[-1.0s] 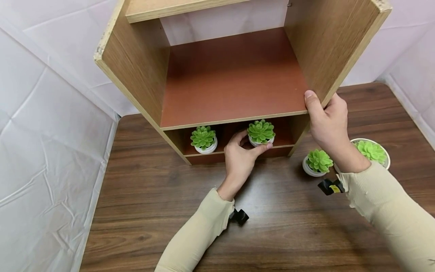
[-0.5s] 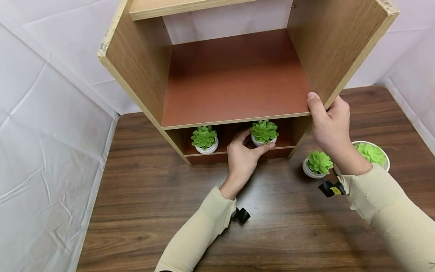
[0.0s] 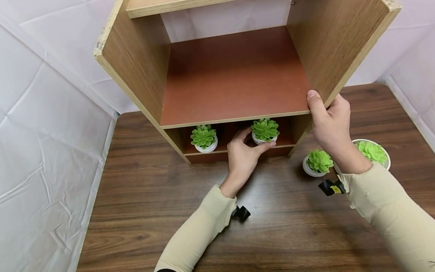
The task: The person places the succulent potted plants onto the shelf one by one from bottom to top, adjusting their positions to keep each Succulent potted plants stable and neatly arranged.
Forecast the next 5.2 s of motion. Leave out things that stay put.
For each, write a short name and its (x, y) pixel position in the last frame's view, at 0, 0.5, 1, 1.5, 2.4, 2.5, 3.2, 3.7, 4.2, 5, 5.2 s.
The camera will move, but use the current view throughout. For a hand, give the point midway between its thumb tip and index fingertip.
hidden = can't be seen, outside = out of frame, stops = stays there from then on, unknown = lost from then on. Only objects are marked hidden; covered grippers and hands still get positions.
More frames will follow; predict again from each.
left hand: (265, 135) (265, 134) (265, 134) (263, 133) (254, 137) (252, 137) (247, 146) (228, 149) (190, 137) (152, 108) (160, 100)

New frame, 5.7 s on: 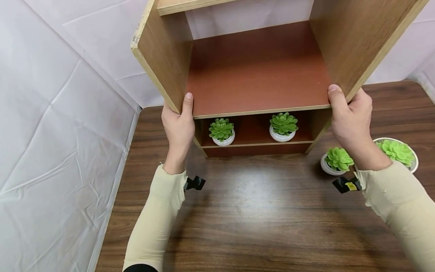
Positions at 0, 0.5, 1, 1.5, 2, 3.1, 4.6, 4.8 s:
right hand: (326, 88) (327, 87) (327, 87) (326, 87) (326, 89) (348, 100) (418, 120) (421, 126)

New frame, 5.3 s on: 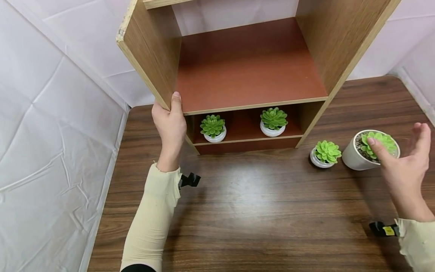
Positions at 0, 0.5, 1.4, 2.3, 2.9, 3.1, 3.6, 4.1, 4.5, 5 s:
large succulent in a tall white pot with pebbles: (370, 150) (370, 150) (371, 152) (374, 152) (379, 154) (379, 154) (378, 153) (379, 150) (383, 148) (387, 147)
right hand: (391, 132) (387, 140) (374, 146) (365, 149) (363, 149) (363, 149) (362, 147) (364, 145) (370, 143) (372, 142)

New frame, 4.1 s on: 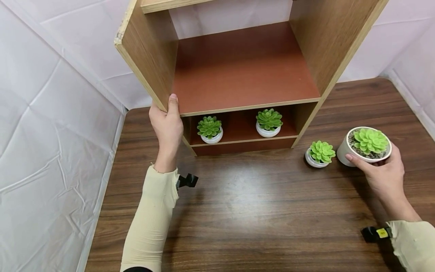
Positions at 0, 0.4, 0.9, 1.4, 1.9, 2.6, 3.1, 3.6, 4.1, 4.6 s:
large succulent in a tall white pot with pebbles: (365, 147) (369, 143) (372, 141) (374, 139) (372, 137) (373, 133) (367, 128) (364, 125) (362, 124) (352, 124)
right hand: (357, 145) (362, 143) (364, 141) (368, 140) (367, 138) (366, 135) (361, 130) (359, 126) (357, 126) (346, 127)

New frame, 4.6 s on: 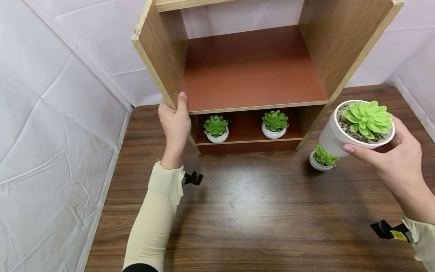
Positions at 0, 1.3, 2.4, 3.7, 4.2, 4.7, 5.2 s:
large succulent in a tall white pot with pebbles: (358, 128) (337, 130) (322, 133) (301, 126) (298, 124) (291, 121) (285, 120)
right hand: (352, 131) (333, 134) (320, 138) (297, 130) (294, 127) (286, 125) (279, 123)

